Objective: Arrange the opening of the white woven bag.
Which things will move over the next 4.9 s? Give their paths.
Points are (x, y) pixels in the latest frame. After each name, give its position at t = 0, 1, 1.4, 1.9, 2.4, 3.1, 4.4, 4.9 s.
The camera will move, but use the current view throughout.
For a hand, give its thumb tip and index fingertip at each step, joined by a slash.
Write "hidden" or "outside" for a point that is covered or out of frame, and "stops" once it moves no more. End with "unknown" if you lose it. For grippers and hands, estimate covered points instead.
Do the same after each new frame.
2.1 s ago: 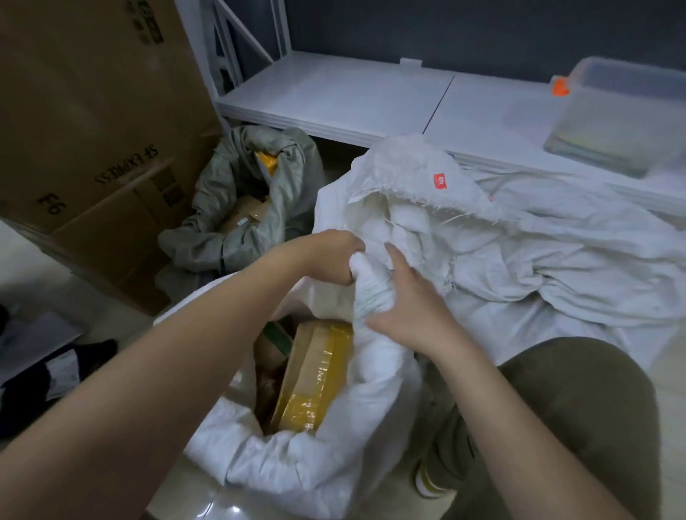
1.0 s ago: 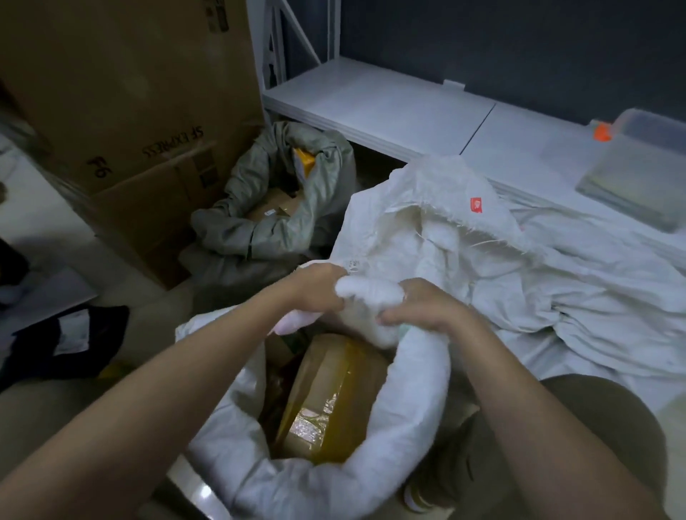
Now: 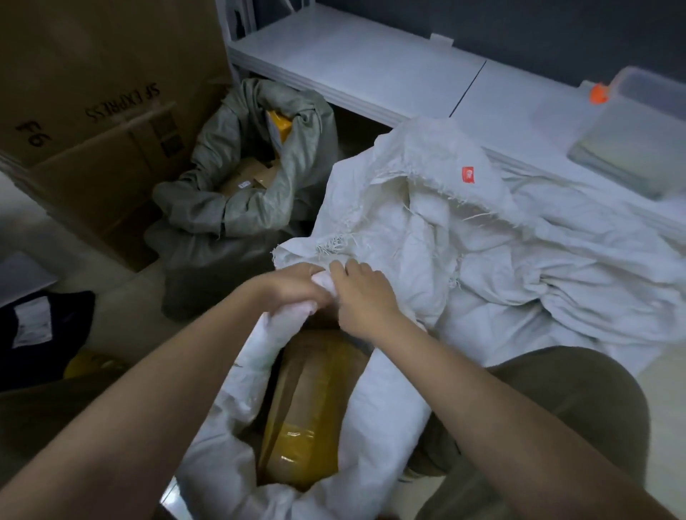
white woven bag with rolled rim and parcels: (311, 407) (308, 389) (303, 384) (300, 377) (299, 373) (299, 374) (293, 346) (295, 338)
left hand: (317, 309)/(320, 305) (315, 268)/(304, 240) (348, 315)/(331, 272) (361, 311)/(321, 265) (382, 353)/(357, 302) (321, 375)/(300, 311) (251, 335)/(209, 341) (267, 316)/(282, 312)
right hand: (340, 302)/(331, 269) (356, 298)/(363, 306) (356, 230)/(345, 232) (354, 261)/(328, 272) (374, 284)/(349, 300) (335, 312)/(326, 299) (351, 327)/(357, 328) (297, 342)/(310, 305)

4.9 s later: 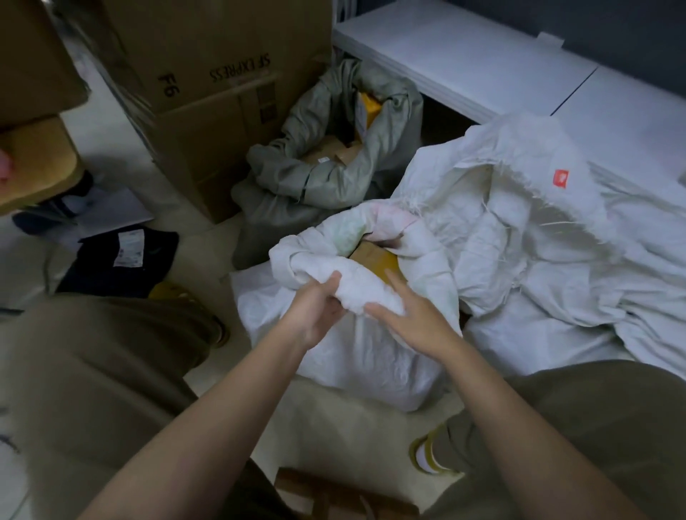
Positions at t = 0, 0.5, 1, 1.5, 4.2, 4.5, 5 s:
white woven bag with rolled rim and parcels: (359, 300) (355, 299) (353, 305) (358, 300) (343, 335) (346, 344) (343, 353)
left hand: (338, 275)/(350, 275) (327, 316)/(328, 313) (316, 310)/(309, 315) (323, 305)/(315, 309) (321, 269)/(288, 233) (328, 252)/(330, 248) (348, 261)/(358, 245)
right hand: (365, 301)/(378, 274) (338, 334)/(357, 299) (321, 346)/(340, 339) (324, 338)/(323, 338) (324, 239)/(326, 251) (365, 280)/(378, 268) (374, 239)/(368, 252)

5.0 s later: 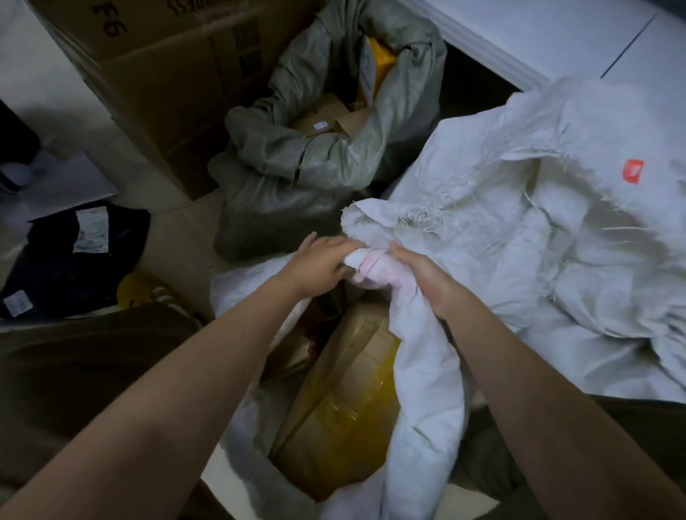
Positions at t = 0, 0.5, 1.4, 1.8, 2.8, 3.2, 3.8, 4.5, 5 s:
white woven bag with rolled rim and parcels: (348, 381) (346, 361) (353, 308) (353, 314) (344, 300) stops
frayed white woven bag with red print: (531, 209) (531, 209) (531, 209) (531, 209) (531, 209) (531, 209) (531, 209) (531, 209) (530, 225)
left hand: (355, 267)/(366, 245) (357, 248)/(327, 223) unknown
right hand: (389, 243)/(379, 255) (449, 267)/(439, 267) (463, 286)/(463, 275) (404, 340)/(465, 316) (408, 385)/(428, 362) (414, 374)/(446, 347) (415, 359)/(422, 352) (490, 355)/(511, 315) (626, 213)/outside

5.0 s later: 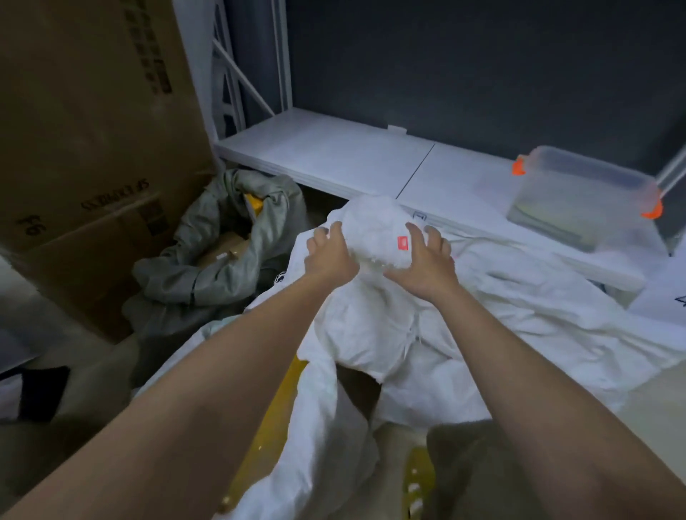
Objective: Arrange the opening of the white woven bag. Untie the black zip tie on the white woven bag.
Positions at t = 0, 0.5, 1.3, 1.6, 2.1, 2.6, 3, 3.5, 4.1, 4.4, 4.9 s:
frayed white woven bag with red print: (364, 289) (370, 285) (351, 292) (347, 287) (344, 270) (354, 257) (345, 250) (353, 241) (345, 261) (344, 275) (348, 259)
left hand: (351, 261)/(338, 225) (361, 240)/(363, 219) (328, 247)/(334, 209) (323, 239)/(341, 207) (373, 259)/(319, 228) (317, 207)/(321, 208) (334, 156)/(342, 150) (366, 222)/(344, 196) (337, 223)/(332, 235) (334, 225)/(322, 221) (344, 255)/(349, 246)
right hand: (384, 267)/(409, 221) (389, 263)/(393, 265) (358, 222)/(366, 205) (347, 250)/(340, 204) (357, 204)/(356, 210) (389, 199)/(392, 175) (328, 199)/(330, 192) (348, 163)/(345, 173) (346, 221)/(351, 219) (340, 233)/(357, 244) (363, 273)/(364, 261)

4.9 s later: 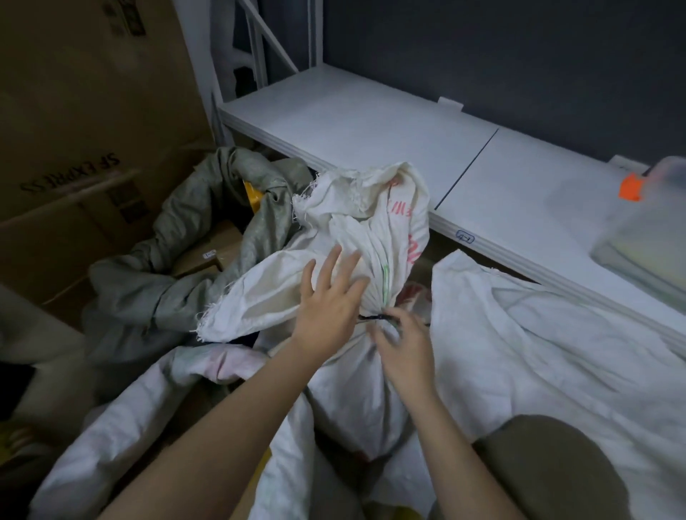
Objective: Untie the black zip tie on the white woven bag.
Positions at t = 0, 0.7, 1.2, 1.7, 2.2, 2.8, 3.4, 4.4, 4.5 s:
black zip tie: (374, 316) (407, 320) (411, 320) (412, 332) (413, 337) (403, 349) stops
left hand: (350, 301)/(358, 289) (388, 322)/(387, 317) (382, 323)/(383, 324) (376, 336)/(374, 347) (386, 342)/(384, 348) (377, 346)/(377, 348) stops
right hand: (373, 330)/(378, 311) (395, 321)/(392, 322) (398, 319)/(399, 331) (397, 331)/(396, 336) (395, 337)/(392, 337) (383, 347)/(382, 347) (385, 346)/(384, 346) stops

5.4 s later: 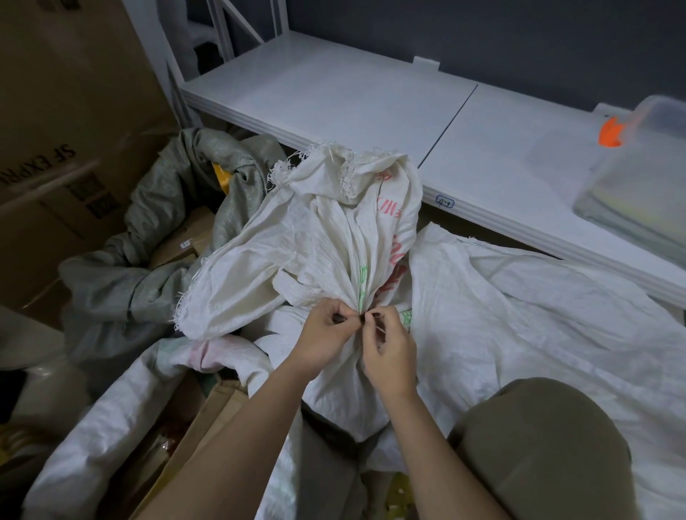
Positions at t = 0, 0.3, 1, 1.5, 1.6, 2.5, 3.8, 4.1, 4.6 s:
black zip tie: (362, 317) (363, 317) (364, 318) (367, 319) (371, 317) (484, 227) (649, 215) (649, 215) hidden
left hand: (358, 319)/(357, 323) (360, 320)/(358, 322) (361, 320)/(359, 323) (360, 320)/(365, 322) (363, 317)/(368, 318) (489, 218)/(488, 237) (492, 179)/(493, 172) (321, 232)/(319, 238) (305, 251)/(283, 250)
right hand: (368, 316)/(366, 318) (368, 316)/(368, 319) (369, 317)/(368, 323) (365, 335)/(361, 313) (367, 332)/(361, 307) (536, 269)/(519, 260) (517, 173)/(506, 165) (372, 227)/(373, 222) (330, 234)/(354, 218)

